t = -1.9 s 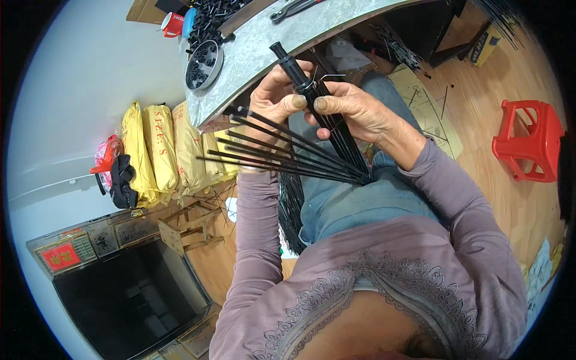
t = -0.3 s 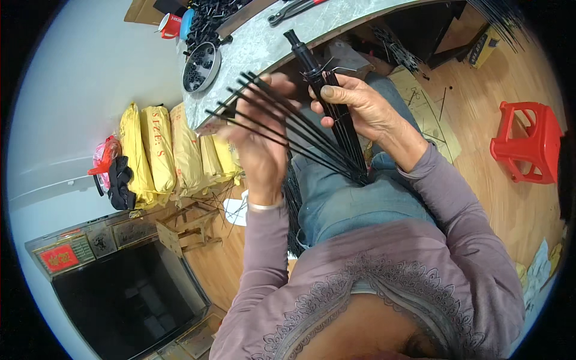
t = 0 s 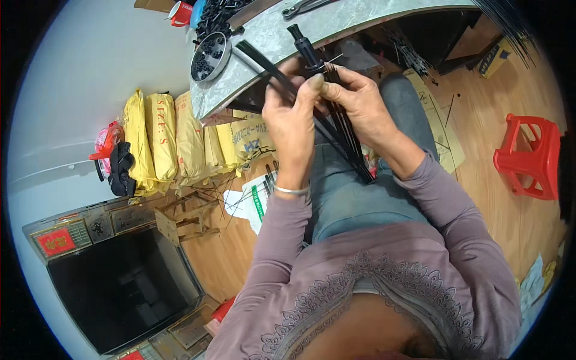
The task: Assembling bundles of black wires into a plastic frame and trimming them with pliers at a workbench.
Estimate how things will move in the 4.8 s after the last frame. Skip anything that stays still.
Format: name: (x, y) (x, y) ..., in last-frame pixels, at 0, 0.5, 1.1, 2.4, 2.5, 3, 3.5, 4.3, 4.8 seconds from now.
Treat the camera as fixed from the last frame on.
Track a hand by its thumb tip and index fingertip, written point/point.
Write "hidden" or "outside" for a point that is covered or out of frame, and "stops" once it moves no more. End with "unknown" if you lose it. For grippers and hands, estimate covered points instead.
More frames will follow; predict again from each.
left hand: (318, 81)/(301, 67) (315, 71)/(309, 61) (314, 80)/(305, 69) (314, 75)/(307, 68) (316, 74)/(308, 68) (315, 76)/(306, 68) (309, 78)/(305, 70) (317, 81)/(311, 71) (316, 83)/(312, 73)
right hand: (322, 84)/(314, 75) (323, 85)/(328, 74) (319, 91)/(346, 100) (326, 95)/(339, 100) (327, 95)/(338, 101) (324, 95)/(332, 104) (321, 89)/(333, 103) (326, 98)/(338, 108) (327, 100)/(340, 109)

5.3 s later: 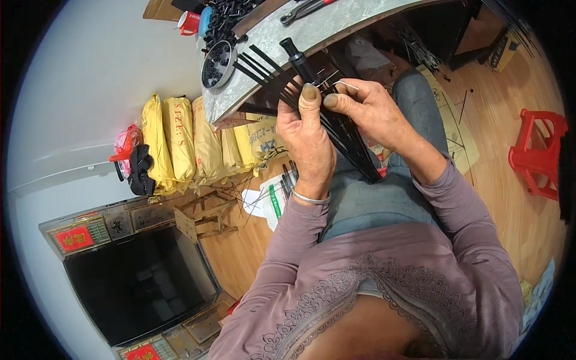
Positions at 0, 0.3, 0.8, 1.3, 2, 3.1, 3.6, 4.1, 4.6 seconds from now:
left hand: (307, 88)/(306, 77) (309, 89)/(306, 78) (307, 86)/(304, 76) (298, 87)/(297, 78) (293, 77)/(296, 79) (305, 87)/(300, 77) (276, 88)/(300, 78) (307, 87)/(301, 75) (301, 89)/(297, 76)
right hand: (326, 99)/(338, 107) (325, 99)/(334, 110) (325, 95)/(329, 105) (322, 99)/(338, 107) (317, 96)/(335, 108) (318, 89)/(326, 99) (325, 86)/(331, 97) (326, 95)/(336, 103) (324, 94)/(333, 105)

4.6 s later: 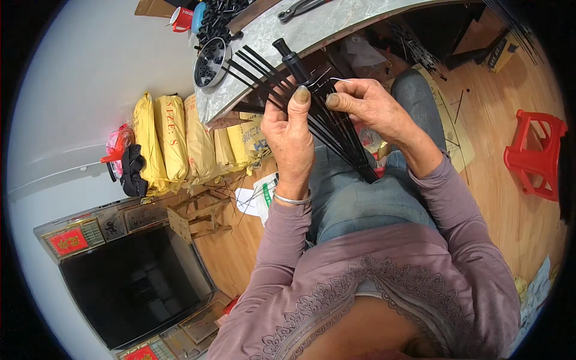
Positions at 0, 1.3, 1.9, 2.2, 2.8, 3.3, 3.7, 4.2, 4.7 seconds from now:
left hand: (302, 91)/(297, 76) (303, 91)/(300, 78) (309, 91)/(303, 77) (313, 91)/(306, 77) (314, 83)/(310, 77) (315, 89)/(310, 78) (312, 92)/(307, 78) (305, 91)/(301, 75) (294, 79)/(292, 70)
right hand: (326, 97)/(334, 108) (326, 100)/(324, 104) (328, 101)/(326, 106) (327, 96)/(335, 112) (328, 99)/(334, 105) (324, 106)/(333, 109) (319, 107)/(336, 115) (320, 97)/(334, 108) (310, 95)/(327, 105)

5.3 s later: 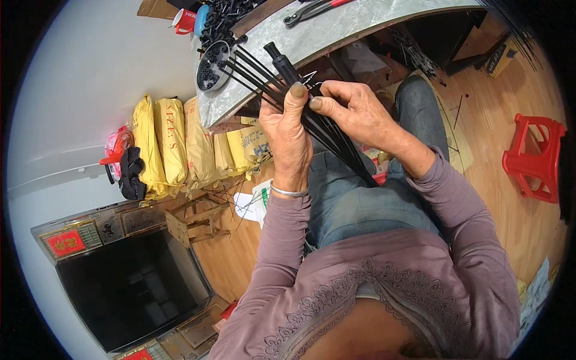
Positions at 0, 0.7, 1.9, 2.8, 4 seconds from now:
left hand: (299, 85)/(291, 81) (303, 88)/(295, 82) (290, 89)/(317, 78) (288, 80)/(324, 78) (304, 82)/(316, 76)
right hand: (313, 102)/(332, 109) (315, 106)/(334, 114) (314, 115)/(322, 97) (316, 95)/(310, 85) (335, 101)/(332, 90)

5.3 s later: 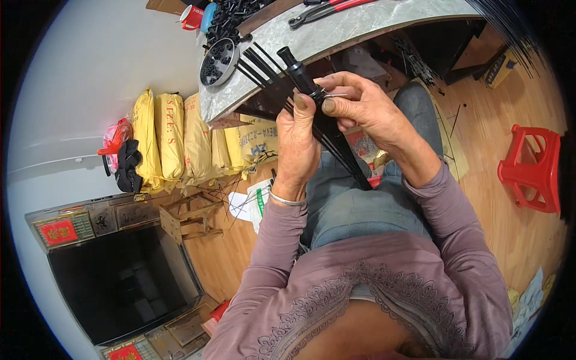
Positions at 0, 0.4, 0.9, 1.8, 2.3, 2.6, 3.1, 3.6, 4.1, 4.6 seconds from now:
black umbrella rib bundle with plastic hub: (322, 121) (322, 118) (316, 118) (318, 117) (319, 115) (323, 116) (302, 127) (290, 125) (296, 122) (296, 125)
red-handled pliers: (328, 8) (328, 8) (328, 8) (328, 8) (328, 8) (328, 8) (337, 6) outside (341, 87) (334, 89)
left hand: (297, 92)/(330, 84) (296, 88)/(332, 82) (284, 83)/(316, 81) (290, 85)/(319, 86) (294, 84)/(322, 83) (301, 93)/(331, 95) (272, 105)/(305, 103) (261, 101)/(293, 102) (269, 95)/(299, 93) (271, 94)/(298, 91)
right hand: (322, 103)/(319, 83) (318, 102)/(315, 86) (321, 97)/(327, 81) (326, 96)/(329, 105) (337, 94)/(334, 85) (338, 95)/(347, 111) (340, 13)/(342, 5) (323, 1)/outside (389, 90)/(368, 73) (384, 84)/(363, 75)

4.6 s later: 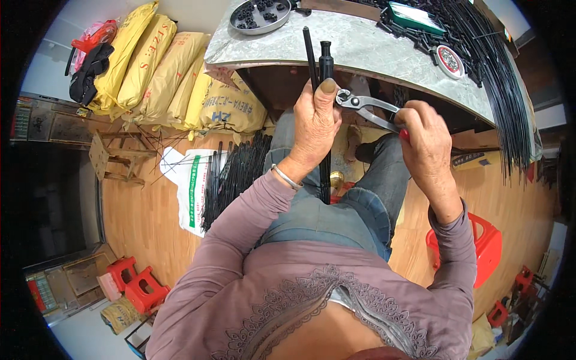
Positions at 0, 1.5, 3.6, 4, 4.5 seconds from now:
black umbrella rib bundle with plastic hub: (324, 121) (352, 131) (339, 127) (349, 131) (344, 129)
red-handled pliers: (385, 114) (397, 166) (385, 174) (408, 168) (398, 157)
left hand: (328, 80)/(338, 91) (360, 106)/(369, 122) (330, 86)/(357, 118) (347, 94)/(367, 120) (345, 90)/(364, 113)
right hand: (410, 132)/(404, 117) (403, 202)/(405, 188) (380, 182)/(370, 201) (402, 189)/(401, 194) (403, 182)/(411, 176)

